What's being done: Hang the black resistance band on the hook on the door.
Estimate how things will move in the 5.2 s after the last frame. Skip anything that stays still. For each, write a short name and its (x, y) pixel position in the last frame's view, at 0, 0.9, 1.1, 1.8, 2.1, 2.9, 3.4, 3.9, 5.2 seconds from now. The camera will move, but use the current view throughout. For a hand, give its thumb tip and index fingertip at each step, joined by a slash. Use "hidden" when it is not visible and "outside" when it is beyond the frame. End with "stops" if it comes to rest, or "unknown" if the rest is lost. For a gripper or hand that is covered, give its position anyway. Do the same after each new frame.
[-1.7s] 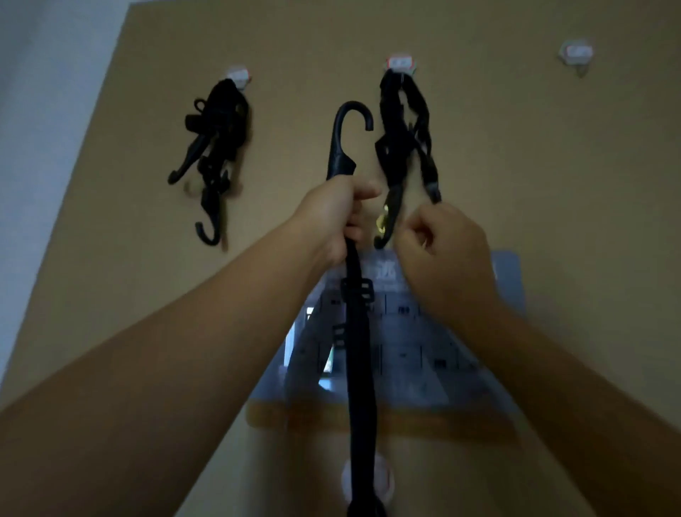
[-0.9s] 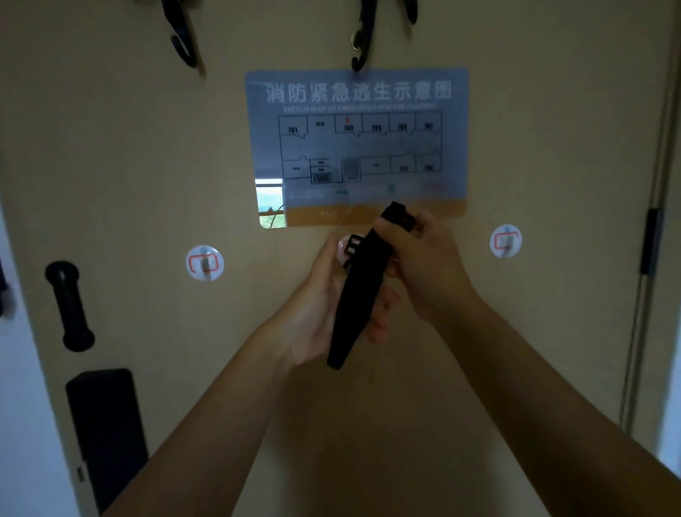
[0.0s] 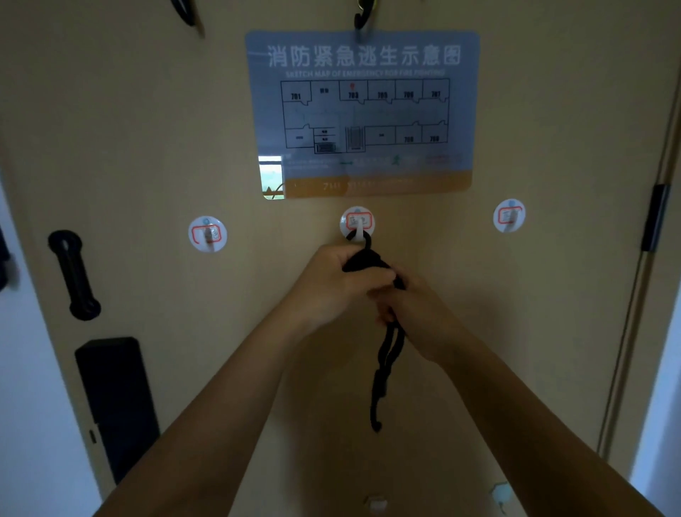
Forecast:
black resistance band with hooks: (378, 275) (395, 263) (406, 242) (526, 129) (552, 37) outside outside outside hidden
left hand: (385, 269)/(388, 278) (390, 258)/(390, 257) (411, 240)/(414, 244) (516, 123)/(492, 151) (554, 36)/(532, 39) outside outside outside unknown
right hand: (369, 289)/(362, 282) (393, 275)/(398, 274) (414, 259)/(416, 249) (519, 120)/(526, 123) (547, 37)/(553, 33) outside outside outside unknown

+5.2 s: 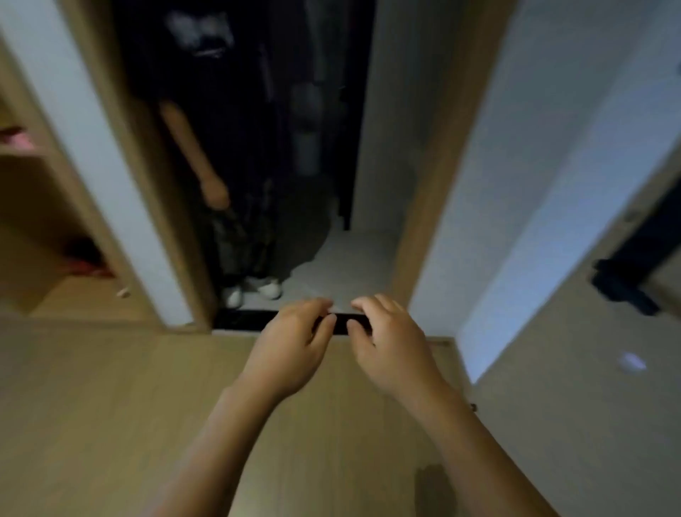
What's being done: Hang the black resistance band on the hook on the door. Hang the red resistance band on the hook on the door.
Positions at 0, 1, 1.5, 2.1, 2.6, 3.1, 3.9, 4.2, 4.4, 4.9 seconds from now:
red striped resistance band: hidden (52, 119) (52, 119) (52, 119) (52, 119) (50, 113) (8, 118) outside outside outside
left hand: (333, 309)/(333, 291) outside outside outside outside outside/(8, 118) outside/(0, 116) outside outside outside
right hand: (349, 311)/(347, 295) outside outside outside (10, 106)/(28, 107) (29, 115)/(42, 114) outside outside outside outside

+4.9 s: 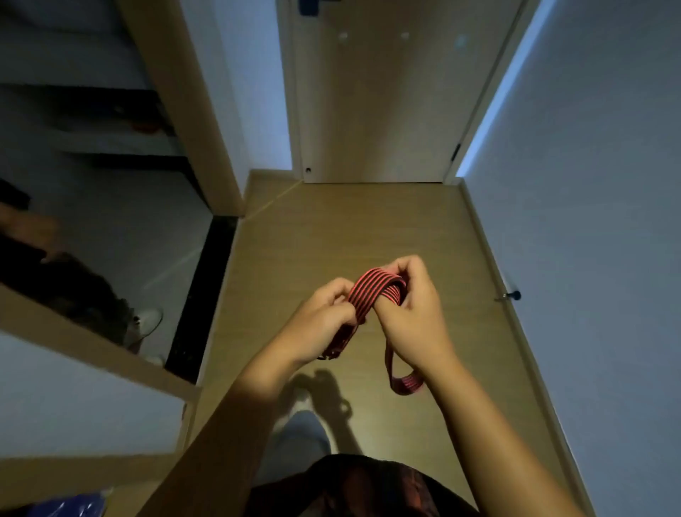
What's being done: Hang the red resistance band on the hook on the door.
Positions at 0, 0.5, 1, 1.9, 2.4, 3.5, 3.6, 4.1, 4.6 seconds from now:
red striped resistance band: (376, 290) (371, 161) (391, 85) outside outside outside outside outside outside
left hand: (353, 319)/(366, 304) (359, 160)/(373, 145) (388, 78)/(397, 72) outside outside outside outside outside outside
right hand: (372, 296)/(380, 281) (376, 161)/(374, 155) (389, 78)/(383, 67) outside outside outside outside outside outside

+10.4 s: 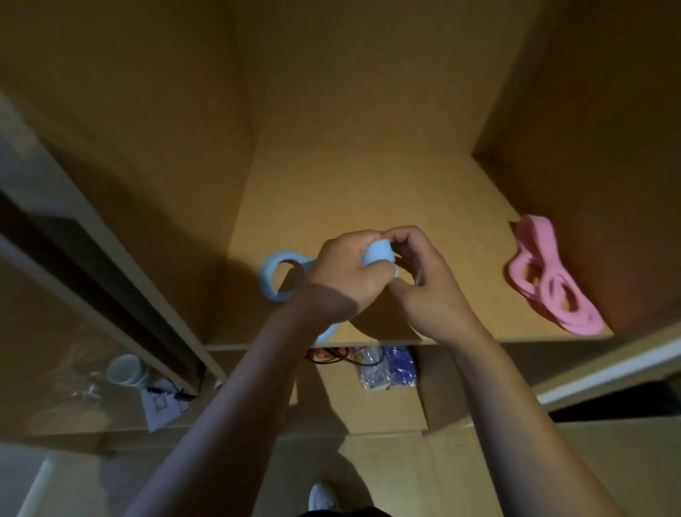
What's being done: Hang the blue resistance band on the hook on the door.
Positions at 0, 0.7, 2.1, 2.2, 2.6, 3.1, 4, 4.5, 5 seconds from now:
blue figure-eight resistance band: (375, 254) outside hidden hidden hidden hidden hidden hidden hidden
blue figure-eight resistance band: (375, 257) outside hidden hidden hidden hidden hidden hidden hidden
left hand: (385, 268)/(393, 267) outside unknown
right hand: (377, 278)/(369, 244) outside unknown

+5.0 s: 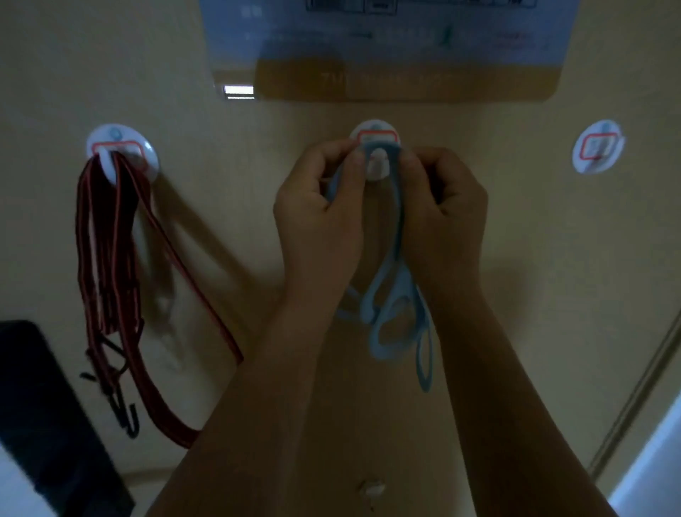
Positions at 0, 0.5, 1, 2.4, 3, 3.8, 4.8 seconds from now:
blue figure-eight resistance band: (381, 155) (393, 171) (396, 248) stops
blue figure-eight resistance band: (410, 293) (422, 294) (435, 370) (587, 249) (609, 190) (589, 244) hidden
left hand: (356, 145)/(364, 145) (362, 142)/(365, 142) (395, 293)/(395, 269) (592, 247)/(614, 254) (615, 123)/(614, 130) (593, 191)/(591, 162) outside
right hand: (404, 150)/(392, 161) (410, 165)/(405, 196) (398, 251)/(395, 274) (603, 243)/(588, 235) (643, 125)/(634, 105) (608, 193)/(600, 188) outside

